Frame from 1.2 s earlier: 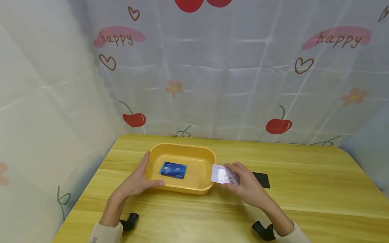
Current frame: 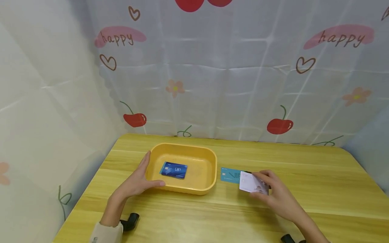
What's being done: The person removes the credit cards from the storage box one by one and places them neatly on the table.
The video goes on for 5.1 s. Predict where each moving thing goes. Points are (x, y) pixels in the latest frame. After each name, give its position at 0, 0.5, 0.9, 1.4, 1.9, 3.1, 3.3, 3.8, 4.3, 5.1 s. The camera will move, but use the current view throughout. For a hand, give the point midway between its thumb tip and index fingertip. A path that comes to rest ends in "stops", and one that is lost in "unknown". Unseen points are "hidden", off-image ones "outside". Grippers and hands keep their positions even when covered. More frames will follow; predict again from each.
pale pink floral card: (254, 184) (269, 185) (279, 185) (283, 185) stops
right hand: (251, 184) (266, 185) (276, 187) (280, 187) (281, 185) (281, 184) (281, 184) (281, 184) (281, 177) (275, 165)

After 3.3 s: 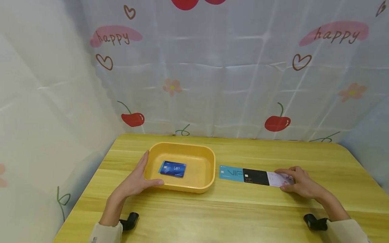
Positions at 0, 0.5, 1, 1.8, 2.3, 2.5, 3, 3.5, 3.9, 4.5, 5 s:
right hand: (279, 181) (279, 180) (279, 174) (273, 162) (257, 160) (250, 158) (234, 161) (219, 159) (207, 161) (189, 161) (179, 161)

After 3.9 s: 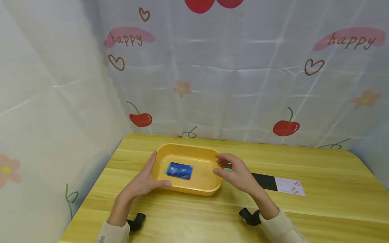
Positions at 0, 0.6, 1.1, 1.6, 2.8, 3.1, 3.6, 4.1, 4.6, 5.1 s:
right hand: (215, 164) (197, 163) (187, 163) (182, 165) (185, 171) (184, 171) (184, 170) (184, 166) (182, 165) (184, 169)

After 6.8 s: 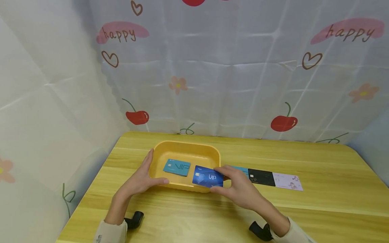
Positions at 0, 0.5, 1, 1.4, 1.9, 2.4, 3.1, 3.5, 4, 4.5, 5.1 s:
dark blue VIP card: (208, 178) (217, 183) (228, 188) (238, 191) (236, 195) (237, 198) (237, 191) stops
right hand: (212, 179) (220, 184) (231, 189) (241, 192) (239, 195) (240, 198) (240, 194) (240, 190) stops

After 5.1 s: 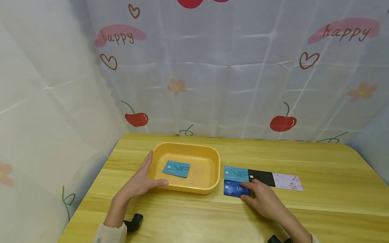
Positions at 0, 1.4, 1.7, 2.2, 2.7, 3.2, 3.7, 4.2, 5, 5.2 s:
right hand: (241, 192) (235, 179) (230, 176) (220, 173) (208, 172) (197, 172) (188, 168) (179, 166) (170, 163) (170, 164)

